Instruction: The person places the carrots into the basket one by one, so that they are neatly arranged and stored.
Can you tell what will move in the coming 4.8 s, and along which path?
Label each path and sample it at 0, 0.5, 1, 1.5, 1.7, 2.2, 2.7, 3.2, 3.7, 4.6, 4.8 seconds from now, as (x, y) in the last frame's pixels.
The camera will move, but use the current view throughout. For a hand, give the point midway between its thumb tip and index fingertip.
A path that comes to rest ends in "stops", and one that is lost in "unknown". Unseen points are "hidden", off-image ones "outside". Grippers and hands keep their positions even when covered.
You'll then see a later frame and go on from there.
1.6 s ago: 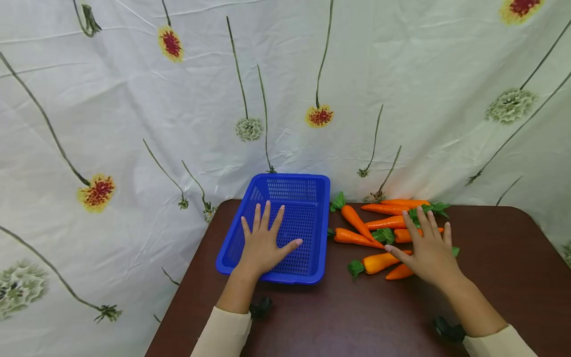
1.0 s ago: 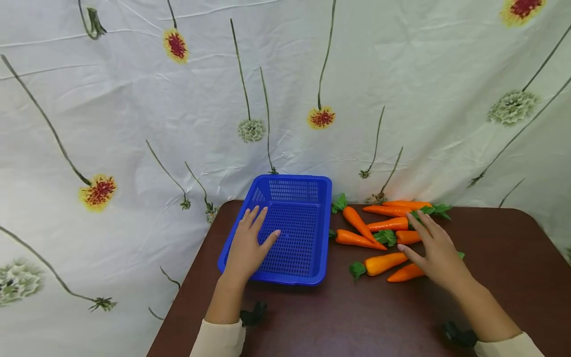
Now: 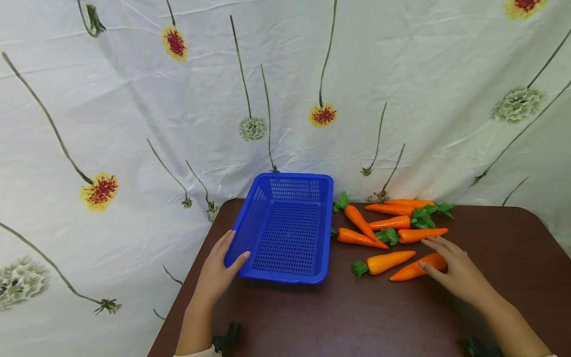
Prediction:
orange toy carrot: (419, 268) (419, 267) (422, 267) (424, 268) (424, 267) (417, 259) (405, 252) (385, 243) (356, 240) (309, 241) (298, 241)
right hand: (408, 252) (410, 263) (416, 268) (417, 269) (417, 267) (411, 259) (399, 254) (381, 245) (353, 243) (305, 242) (295, 243)

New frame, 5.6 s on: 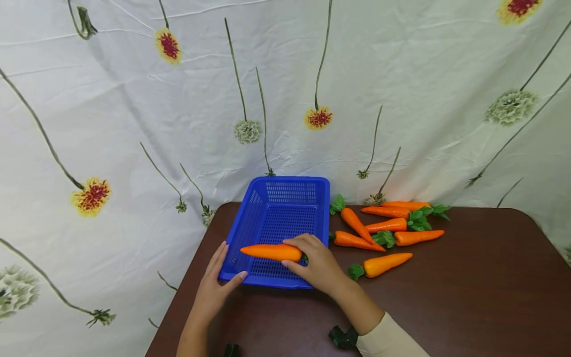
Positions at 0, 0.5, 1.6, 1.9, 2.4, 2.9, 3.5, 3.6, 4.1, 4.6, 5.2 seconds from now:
orange toy carrot: (275, 252) (273, 273) stops
yellow-orange toy carrot: (385, 264) (385, 264) (385, 264) (385, 264) (385, 264) (385, 264) (379, 268) (379, 268) (381, 271) (378, 268) (369, 260)
right hand: (272, 254) (274, 251) (311, 244) (325, 244) (344, 251) (357, 259) (362, 266) (362, 267) (365, 268) (364, 266) (355, 257)

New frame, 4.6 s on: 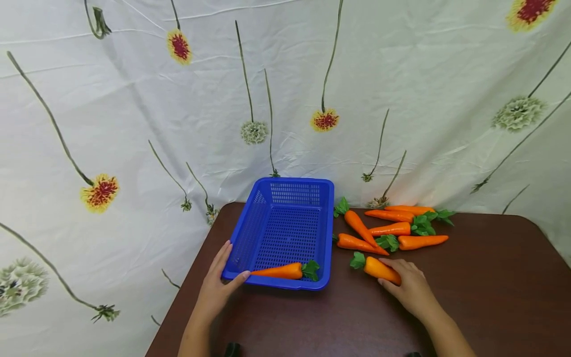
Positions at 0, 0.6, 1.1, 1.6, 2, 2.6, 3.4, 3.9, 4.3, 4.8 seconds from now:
yellow-orange toy carrot: (383, 271) (374, 262) (361, 259) (343, 257) (326, 259) (299, 258) (282, 259) (278, 259) (281, 274) (281, 274)
right hand: (367, 269) (358, 259) (345, 257) (329, 256) (314, 259) (289, 260) (272, 260) (268, 260) (267, 258) (279, 252)

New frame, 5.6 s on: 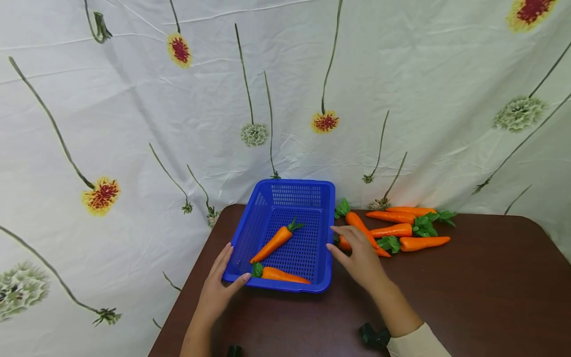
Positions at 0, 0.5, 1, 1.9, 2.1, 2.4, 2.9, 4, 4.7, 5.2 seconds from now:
orange toy carrot: (359, 225) (359, 225) (360, 227) (359, 227) (359, 227) (360, 227) (363, 223) (350, 215) (319, 230) (296, 244)
orange toy carrot: (420, 243) (420, 243) (420, 243) (434, 253) stops
right hand: (317, 237) (338, 233) (350, 233) (356, 239) (358, 238) (361, 237) (365, 233) (353, 228) (325, 241) (304, 253)

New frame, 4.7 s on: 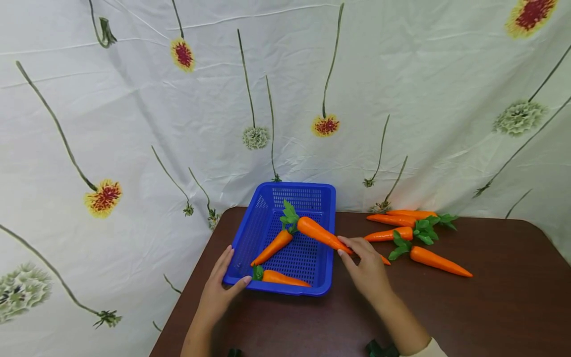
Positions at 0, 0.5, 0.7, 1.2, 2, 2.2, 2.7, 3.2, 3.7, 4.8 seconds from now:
orange toy carrot: (319, 233) (297, 247) (290, 252) (282, 257) (287, 266) stops
right hand: (326, 244) (305, 256) (298, 261) (291, 264) (294, 264) (302, 259) (327, 250) (351, 244) (373, 244) (415, 254)

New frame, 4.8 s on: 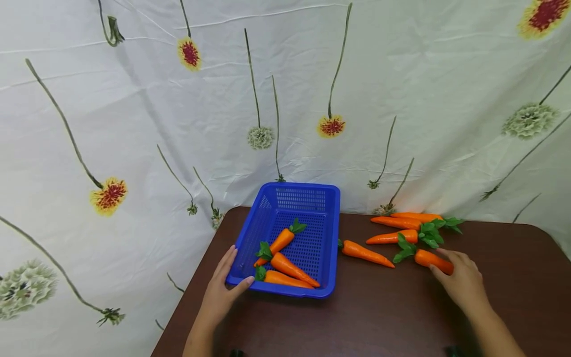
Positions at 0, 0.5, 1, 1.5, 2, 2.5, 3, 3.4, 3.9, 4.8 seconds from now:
orange toy carrot: (434, 262) (435, 263) (435, 264) (432, 262) (420, 258) (402, 255) (382, 254) (363, 255) (344, 256) (306, 261)
right hand: (420, 258) (425, 264) (427, 265) (422, 263) (408, 259) (390, 256) (370, 254) (351, 256) (333, 256) (294, 262)

